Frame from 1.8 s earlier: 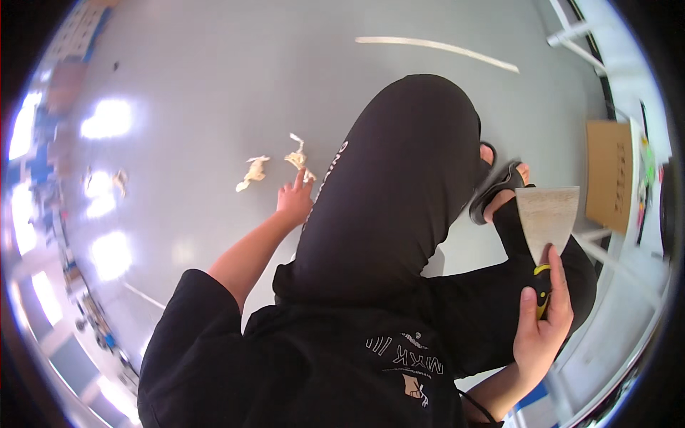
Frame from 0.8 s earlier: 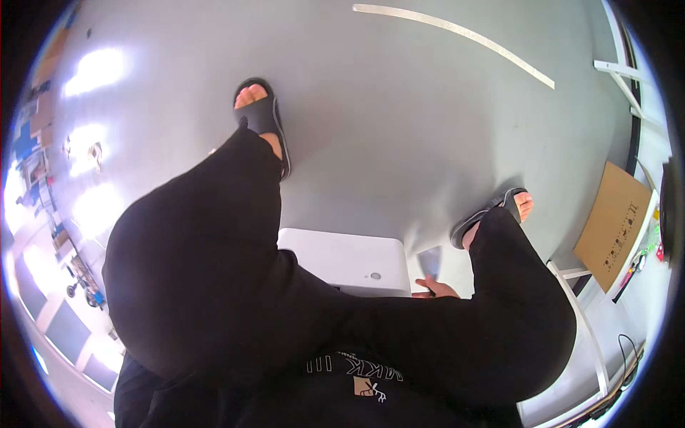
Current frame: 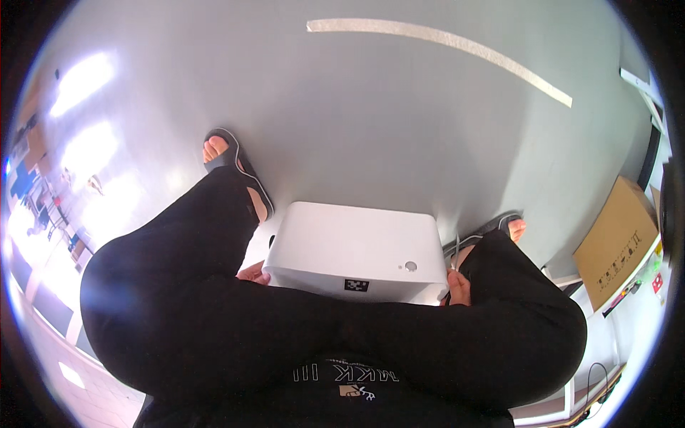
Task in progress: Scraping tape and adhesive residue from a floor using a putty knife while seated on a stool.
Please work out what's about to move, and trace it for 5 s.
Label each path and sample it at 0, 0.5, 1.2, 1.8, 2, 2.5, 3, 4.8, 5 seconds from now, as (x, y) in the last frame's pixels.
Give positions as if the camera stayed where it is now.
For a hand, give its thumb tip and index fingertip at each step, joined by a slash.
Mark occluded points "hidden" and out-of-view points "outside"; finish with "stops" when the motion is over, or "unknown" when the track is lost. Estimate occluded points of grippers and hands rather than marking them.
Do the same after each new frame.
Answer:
putty knife with black and yellow handle: (455, 260) hidden hidden (599, 182) (601, 139) (589, 131) (587, 114) (588, 120) (601, 125)
white box-shaped stool: (353, 251) (358, 232) (371, 242) stops
left hand: (273, 271)/(280, 270) (227, 250)/(239, 231) (112, 327)/(119, 276) (132, 240)/(143, 174) (204, 146)/(236, 150) (237, 111)/(242, 93) (240, 100)/(244, 91) (236, 85)/(240, 79) (239, 83)/(243, 80)
right hand: (448, 271)/(436, 271) (472, 289)/(469, 287) (538, 288)/(540, 281) (599, 201)/(606, 193) (607, 156)/(609, 148) (601, 134)/(610, 137) (606, 120)/(611, 124) (608, 130)/(614, 135) (620, 132)/(627, 137)

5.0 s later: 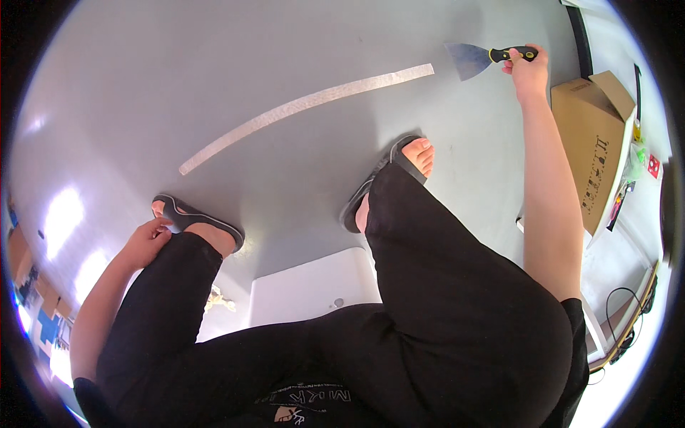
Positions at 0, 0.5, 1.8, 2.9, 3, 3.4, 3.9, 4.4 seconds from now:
putty knife with black and yellow handle: (488, 57) (478, 46) (483, 47) (465, 62) (479, 57) (490, 58) (463, 67) (488, 64)
right hand: (512, 48)/(525, 46) (496, 36)/(508, 28) (505, 34)/(519, 32) (488, 54)/(501, 49) (501, 49)/(513, 43) (507, 51)/(520, 49) (487, 61)/(501, 56) (511, 56)/(524, 56)

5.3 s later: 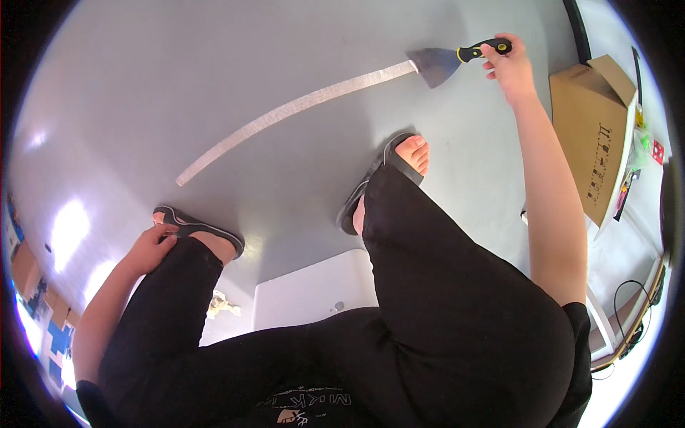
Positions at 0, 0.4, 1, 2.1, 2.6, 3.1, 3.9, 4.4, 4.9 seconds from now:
putty knife with black and yellow handle: (458, 55) (486, 55) (474, 53) (455, 61) (459, 53) (443, 50) (443, 52) (473, 51) (445, 58)
right hand: (480, 48)/(492, 39) (507, 47)/(525, 44) (487, 46)/(505, 35) (477, 50)/(491, 44) (478, 43)/(489, 34) (465, 41)/(476, 33) (466, 39)/(477, 29) (489, 41)/(501, 35) (469, 47)/(481, 38)

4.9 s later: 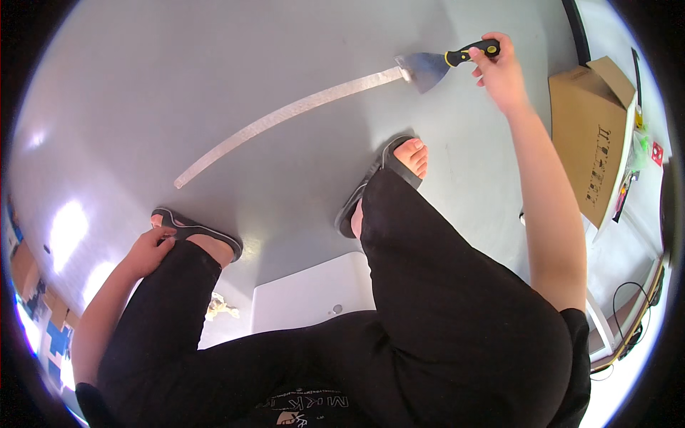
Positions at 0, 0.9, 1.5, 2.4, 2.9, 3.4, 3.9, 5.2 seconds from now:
putty knife with black and yellow handle: (445, 60) (447, 62) (473, 57) (465, 52) (481, 60) (453, 76) (441, 67) (465, 62)
left hand: (171, 241)/(172, 232) (173, 237)/(175, 228) (172, 238)/(173, 228) (171, 241)/(172, 233) (171, 235)/(172, 226) (179, 225)/(180, 218) (170, 240)/(171, 232) (170, 232)/(176, 224)
right hand: (470, 49)/(482, 40) (469, 51)/(480, 41) (499, 48)/(511, 44) (488, 45)/(502, 36) (498, 57)/(512, 49) (479, 68)/(488, 64) (470, 54)/(484, 50) (497, 58)/(502, 57)

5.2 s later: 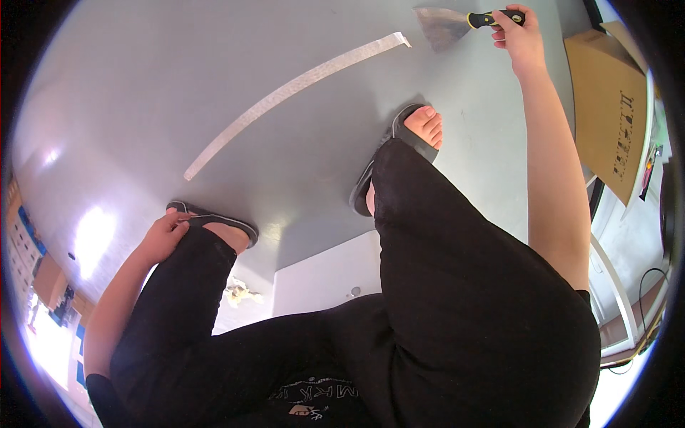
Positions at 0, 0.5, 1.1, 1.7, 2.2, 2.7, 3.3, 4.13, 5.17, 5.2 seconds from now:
putty knife with black and yellow handle: (468, 20) (429, 19) (435, 3) (411, 0) (433, 4) (424, 18) (419, 17) (408, 13) (418, 33) (421, 37)
right hand: (501, 14)/(507, 12) (456, 3)/outside outside outside outside (450, 1)/outside (462, 0)/outside outside (441, 9)/(451, 11) (448, 14)/(456, 20)

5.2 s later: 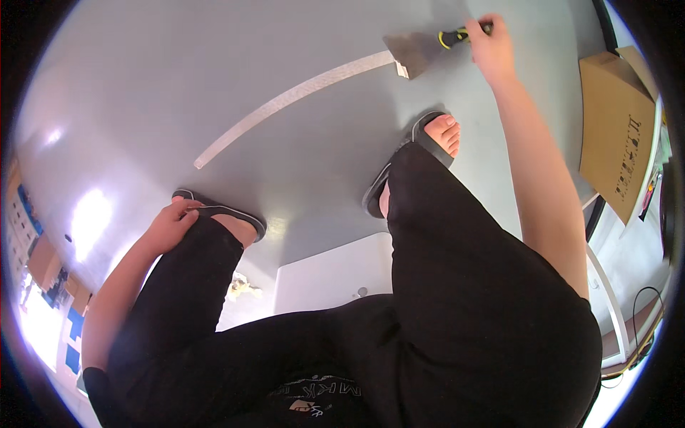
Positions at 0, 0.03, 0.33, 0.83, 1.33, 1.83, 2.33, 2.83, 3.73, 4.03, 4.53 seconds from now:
putty knife with black and yellow handle: (439, 41) (441, 44) (477, 29) (453, 38) (432, 40) (458, 35) (477, 35) (435, 41) (450, 49) (435, 46) (448, 33)
right hand: (463, 19)/(472, 22) (470, 25)/(476, 31) (508, 15)/(509, 20) (487, 21)/(490, 25) (471, 19)/(473, 25) (498, 13)/(497, 18) (504, 21)/(505, 26) (476, 21)/(479, 27) (481, 27)/(480, 29) (469, 25)/(470, 28) (489, 12)/(491, 19)

